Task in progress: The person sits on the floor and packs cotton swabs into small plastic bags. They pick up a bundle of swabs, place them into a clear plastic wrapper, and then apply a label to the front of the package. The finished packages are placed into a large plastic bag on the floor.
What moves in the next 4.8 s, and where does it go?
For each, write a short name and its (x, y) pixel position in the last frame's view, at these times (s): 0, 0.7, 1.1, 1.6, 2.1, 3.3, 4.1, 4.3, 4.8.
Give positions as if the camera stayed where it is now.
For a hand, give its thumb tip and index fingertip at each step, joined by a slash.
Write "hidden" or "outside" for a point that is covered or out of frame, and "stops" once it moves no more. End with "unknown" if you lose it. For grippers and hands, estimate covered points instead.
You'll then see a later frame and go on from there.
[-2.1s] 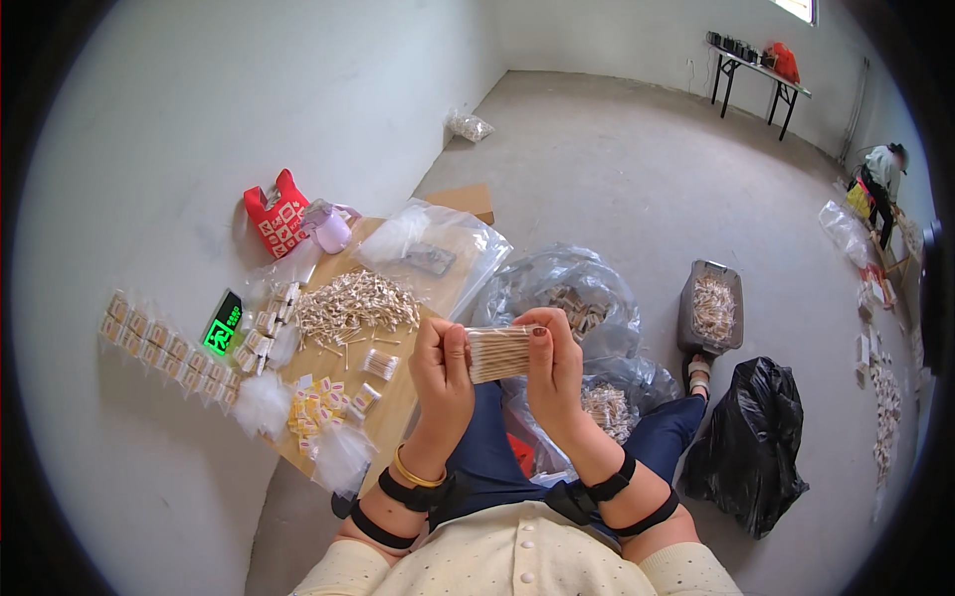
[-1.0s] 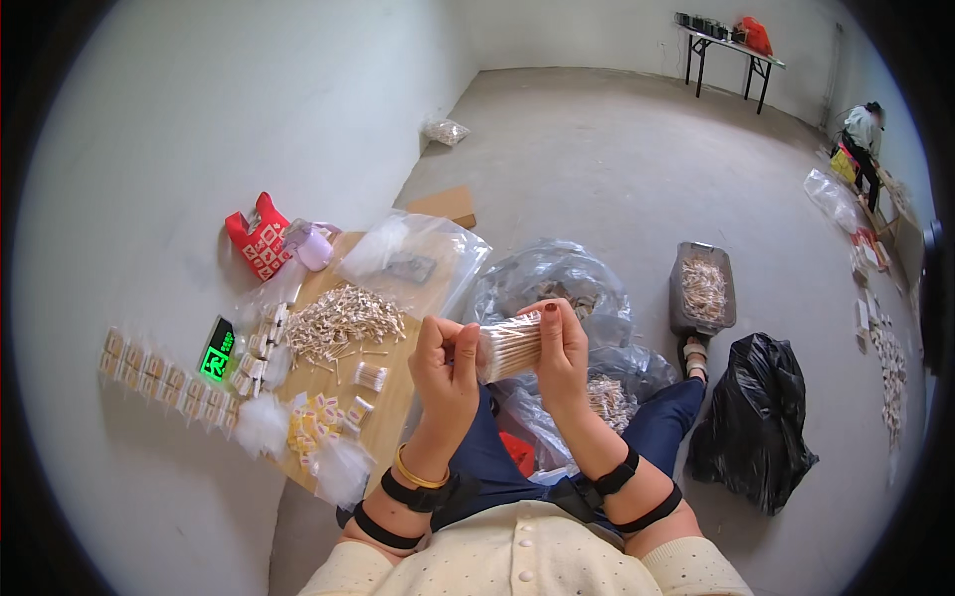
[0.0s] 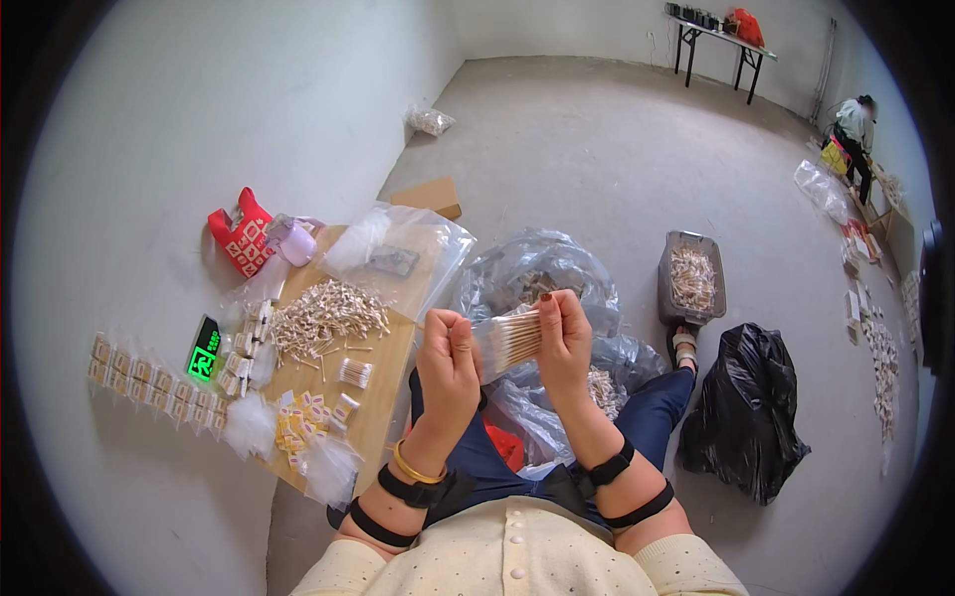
bundle of cotton swabs: (518, 337) (600, 342) hidden hidden hidden hidden hidden hidden hidden
small clear plastic bag: (494, 346) (488, 354) (461, 367) (302, 431) hidden hidden hidden hidden hidden
bundle of cotton swabs: (343, 408) (343, 408) (343, 408) (343, 408) (343, 408) (342, 380) (410, 365) (432, 356) (451, 368)
small clear plastic bag with yellow label: (343, 408) (343, 408) (343, 408) (343, 408) (343, 408) (342, 380) (410, 365) (432, 356) (452, 371)
left hand: (463, 321)/(467, 335) (476, 347)/(469, 358) (454, 361)/(448, 372) (291, 419)/(287, 421) (281, 422)/(281, 420) (369, 385)/(362, 379) (406, 363)/(383, 345) (432, 380)/(410, 365) (448, 376)/(446, 377)
right hand: (549, 298)/(538, 314) (621, 317)/(613, 329) (579, 363)/(579, 358) (578, 368)/(575, 369) (569, 367)/(567, 368) (517, 364)/(517, 360) (451, 377)/(454, 374) (456, 382)/(464, 376) (458, 393)/(470, 388)

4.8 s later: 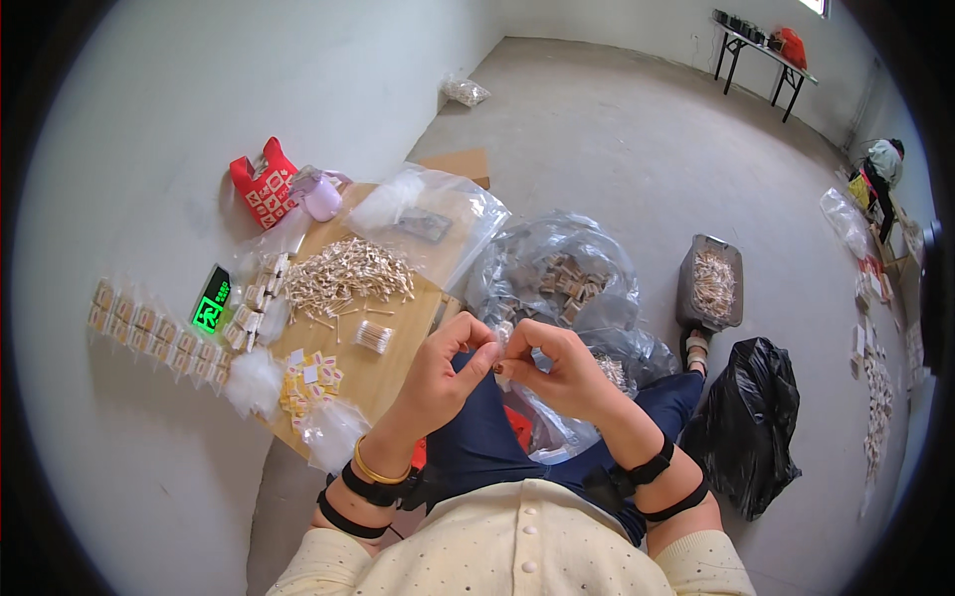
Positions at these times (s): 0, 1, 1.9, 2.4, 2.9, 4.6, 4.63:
bundle of cotton swabs: (503, 343) (523, 336) (524, 320) (512, 312) (517, 309) (643, 342) (643, 341)
small clear plastic bag with yellow label: (503, 346) (523, 336) (523, 320) (509, 312) (509, 310) (289, 392) (288, 391)
left hand: (494, 351)/(491, 351) (493, 320)/(507, 336) (494, 297)/(483, 313) (469, 283)/(468, 303) (481, 290)/(469, 308) (281, 381)/(274, 385) (282, 384)/(274, 387)
right hand: (502, 369)/(515, 365) (570, 296)/(548, 309) (560, 284)/(538, 297) (547, 281)/(532, 292) (550, 274)/(535, 293) (664, 321)/(655, 331) (663, 322)/(655, 332)

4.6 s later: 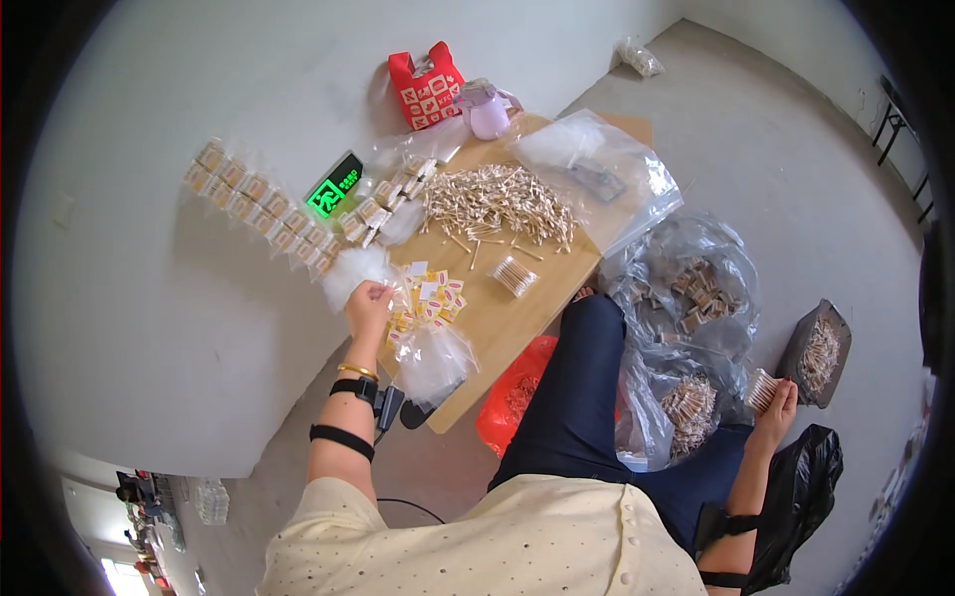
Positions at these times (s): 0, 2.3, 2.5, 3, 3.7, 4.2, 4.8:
bundle of cotton swabs: (515, 276) (590, 300) (614, 332) (712, 335) (676, 346) (480, 305) (535, 298)
small clear plastic bag: (515, 276) (590, 300) (614, 332) (712, 335) (676, 346) (486, 296) (543, 294)
left hand: (393, 291)/(383, 291) (586, 281)/(579, 276) (631, 303)/(625, 295) (703, 372)/(693, 360) (650, 305)/(660, 298) (464, 276)/(477, 285) (518, 265)/(527, 278)
right hand: (788, 380)/(777, 386) (633, 304)/(634, 295) (639, 313)/(644, 307) (699, 371)/(707, 369) (712, 357)/(711, 357) (590, 355)/(575, 367) (693, 318)/(699, 320)

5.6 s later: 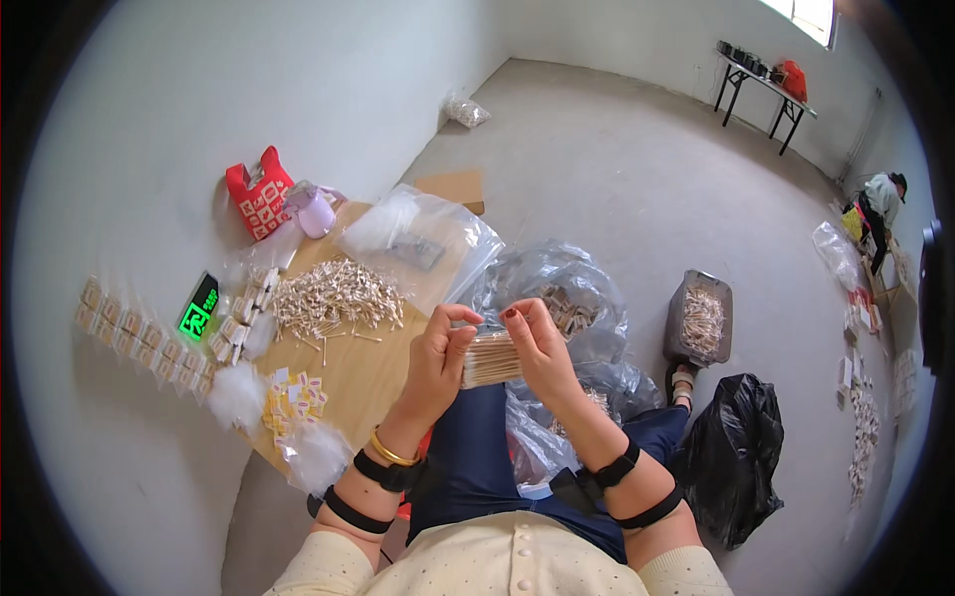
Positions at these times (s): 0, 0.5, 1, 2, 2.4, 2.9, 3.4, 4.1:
bundle of cotton swabs: (491, 361) (510, 335) (527, 329) (570, 337) (611, 398) hidden hidden hidden
small clear plastic bag: (491, 358) (510, 335) (523, 328) (539, 337) (499, 353) (478, 367) (373, 404) (323, 449)
small yellow label with white back: hidden hidden hidden (545, 341) (508, 355) (485, 368) (405, 388) (327, 391)
left hand: (469, 323)/(474, 324) (472, 298)/(465, 329) (477, 286)/(490, 320) (524, 336)/(524, 344) (492, 348)/(492, 357) (469, 366)/(467, 372) (357, 410)/(366, 410) (333, 454)/(302, 437)
right hand: (511, 312)/(510, 321) (554, 296)/(538, 316) (566, 299)/(547, 316) (604, 307)/(587, 325) (636, 386)/(639, 390) (512, 366)/(504, 361) (414, 379)/(417, 380) (337, 395)/(327, 390)

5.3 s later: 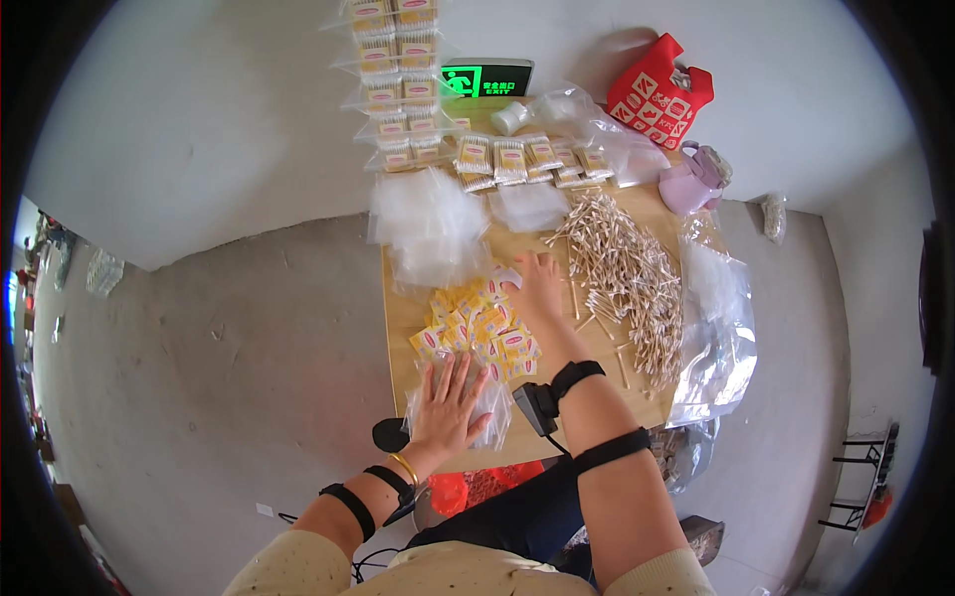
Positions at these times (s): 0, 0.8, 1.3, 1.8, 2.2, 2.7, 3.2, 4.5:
small yellow label with white back: (507, 277) (522, 269) (521, 269) (531, 282) (540, 289) (515, 331) hidden hidden
right hand: (509, 283)/(520, 265) (533, 299)/(535, 285) (527, 279)/(524, 251) (529, 290)/(539, 269) (540, 292)/(553, 274) (501, 342)/(516, 327) (513, 273)/(524, 269) (532, 298)/(542, 282)

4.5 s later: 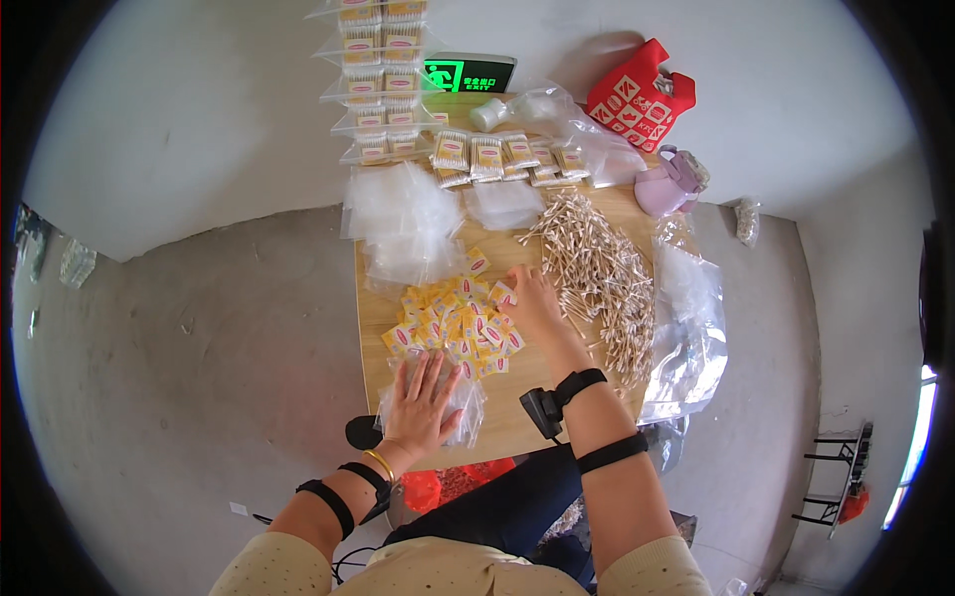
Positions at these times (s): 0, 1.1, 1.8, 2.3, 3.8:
left hand: (459, 412)/(457, 368) (460, 410)/(458, 366) (458, 408)/(457, 366) (464, 403)/(456, 359) (446, 315)/(438, 313)
right hand: (505, 296)/(515, 280) (497, 340)/(496, 324) (506, 350)/(510, 346) stops

